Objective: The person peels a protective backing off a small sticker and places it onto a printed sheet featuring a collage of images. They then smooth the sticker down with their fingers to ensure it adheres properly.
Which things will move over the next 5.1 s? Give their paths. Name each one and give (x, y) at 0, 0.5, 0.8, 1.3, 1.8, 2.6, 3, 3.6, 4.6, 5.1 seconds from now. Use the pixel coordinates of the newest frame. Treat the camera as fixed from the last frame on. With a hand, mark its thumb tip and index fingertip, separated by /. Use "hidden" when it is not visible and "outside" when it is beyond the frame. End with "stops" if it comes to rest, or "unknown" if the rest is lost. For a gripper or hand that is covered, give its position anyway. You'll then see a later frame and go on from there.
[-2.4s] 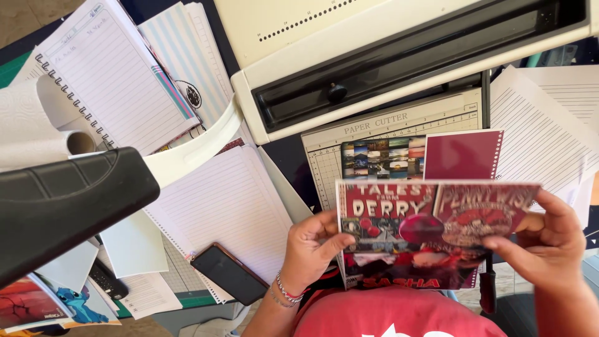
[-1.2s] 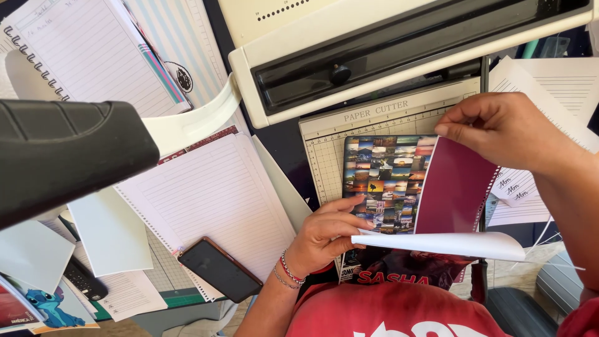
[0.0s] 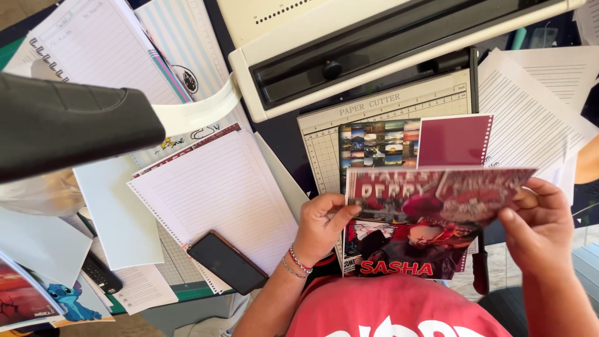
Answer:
Tales from Derry printed sticker sheet: (423, 221) (408, 197) (406, 193) stops
left hand: (357, 209)/(354, 208) (350, 186)/(343, 173) (348, 182)/(332, 169) (348, 181)/(333, 170) (347, 180)/(333, 172) (348, 179)/(335, 173) (348, 178)/(335, 173) (349, 177)/(335, 172) (347, 177)/(335, 173) (340, 175)/(332, 175)
right hand: (506, 214)/(525, 182) (476, 181)/(506, 170) (471, 174)/(504, 169) (468, 173)/(503, 169) stops

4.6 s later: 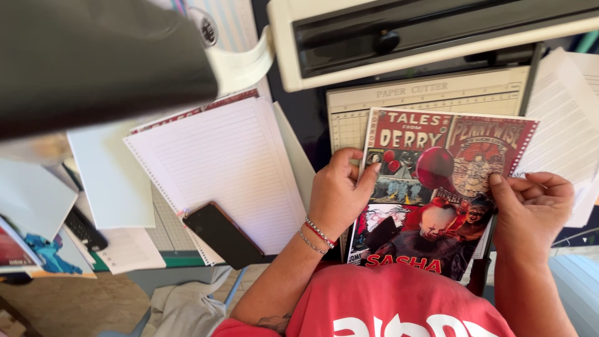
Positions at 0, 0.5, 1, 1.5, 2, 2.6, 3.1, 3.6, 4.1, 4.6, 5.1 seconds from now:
right hand: (497, 177)/(535, 179) (498, 176)/(537, 178) (495, 176)/(531, 178) (496, 178)/(530, 178) (493, 176)/(525, 176) (498, 176)/(519, 164) (497, 174)/(512, 166) (499, 174)/(516, 157) (499, 177)/(510, 147) (469, 165)/(509, 125) (393, 171)/(445, 113)

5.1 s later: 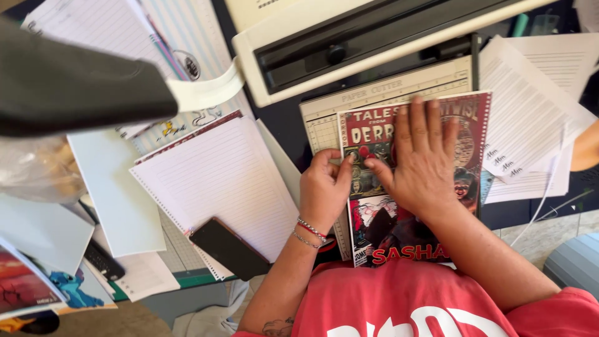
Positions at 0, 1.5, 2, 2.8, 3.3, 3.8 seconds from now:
Tales from Derry printed sticker sheet: (412, 181) (394, 182) (391, 178) (391, 181) (395, 178) (396, 180)
left hand: (351, 158)/(342, 159) (347, 170)/(338, 162) (355, 192)/(356, 184) (356, 197)/(358, 195) (356, 199)/(358, 197) (359, 208)/(362, 200)
right hand: (364, 163)/(402, 107) (330, 129)/(350, 116) (334, 138)/(350, 113) (395, 113)/(374, 105) (420, 117)/(396, 116) (408, 121)/(391, 117)

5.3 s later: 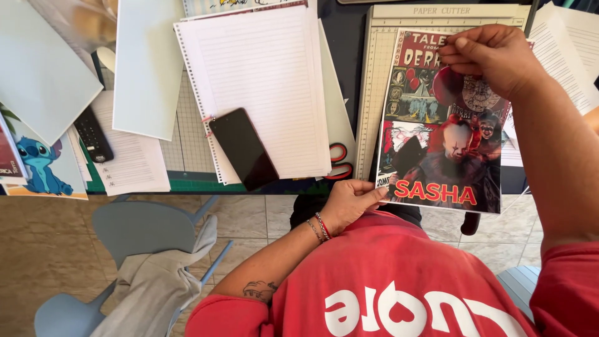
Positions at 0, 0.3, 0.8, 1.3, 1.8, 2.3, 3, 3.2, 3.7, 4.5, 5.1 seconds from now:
Tales from Derry printed sticker sheet: (447, 119) (443, 121) (441, 123) (439, 123) (431, 130) (429, 132) (428, 133) (431, 134) (432, 131) (435, 119) (435, 128)
white backing paper: (442, 209) (435, 212) (432, 213) (432, 214) (429, 217) (428, 218) (421, 217) (413, 216) (410, 218) (404, 205) (396, 204)
left hand: (386, 191)/(386, 193) (380, 195)/(379, 201) (378, 194)/(376, 206) (377, 195)/(377, 204) (374, 196)/(375, 207) (374, 198)/(375, 208) (380, 214)/(382, 204) (376, 222)/(380, 203) (373, 231)/(379, 210) (372, 231)/(374, 216) (357, 233)/(367, 208)
right hand: (456, 42)/(448, 41) (455, 40)/(448, 42) (437, 73)/(439, 57) (407, 101)/(401, 75) (391, 133)/(382, 115) (389, 137)/(378, 118) (390, 136)/(377, 116) (387, 138)/(376, 117) (385, 140)/(377, 111) (384, 135)/(379, 102) (389, 136)/(380, 106)

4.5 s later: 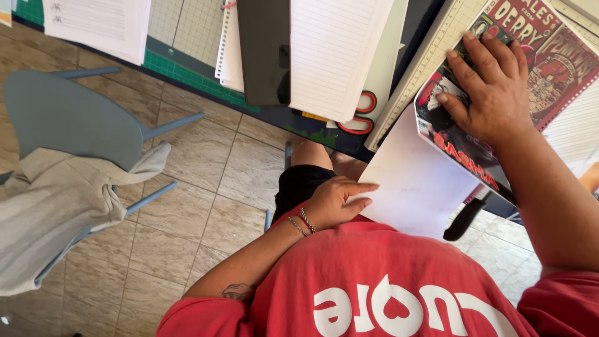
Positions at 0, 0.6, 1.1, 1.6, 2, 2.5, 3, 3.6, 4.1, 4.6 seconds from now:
Tales from Derry printed sticker sheet: (508, 92) (493, 100) (494, 90) (497, 94) (497, 90) (493, 93) (492, 92) (486, 104) (481, 111) (478, 113)
white backing paper: (416, 183) (408, 177) (412, 184) (410, 179) (414, 170) (413, 169) (411, 169) (397, 169) (375, 169) (364, 108)
left hand: (370, 200)/(378, 185) (351, 198)/(374, 175) (358, 199)/(376, 184) (353, 198)/(375, 187) (350, 194)/(371, 188) (347, 187)/(362, 190) (333, 177)/(353, 188) (322, 168)/(336, 179) (301, 169)/(315, 177) unknown
right hand: (437, 94)/(451, 53) (431, 103)/(442, 63) (428, 110)/(438, 63) (426, 122)/(437, 63) (424, 124)/(436, 63) (419, 127)/(436, 63) (417, 129)/(437, 61) (419, 130)/(440, 62) (418, 133)/(439, 66) (423, 133)/(446, 62)

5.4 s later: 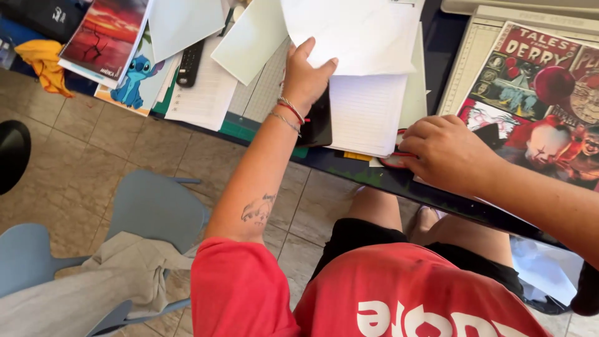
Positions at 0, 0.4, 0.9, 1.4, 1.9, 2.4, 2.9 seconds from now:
yellow squeegee: (357, 156) (356, 157) (355, 157) (350, 185) (378, 207) (574, 30) (544, 35)
left hand: (336, 61)/(312, 41) (327, 132)/(328, 116) (338, 187)/(345, 166) (339, 195)/(342, 187) (361, 237)/(368, 181) (513, 43)/outside outside/(582, 0)
right hand: (394, 163)/(401, 154) (357, 184)/(336, 166) (349, 195)/(342, 181) (370, 208)/(373, 206) (400, 215)/(399, 193) outside (570, 44)/(546, 25)

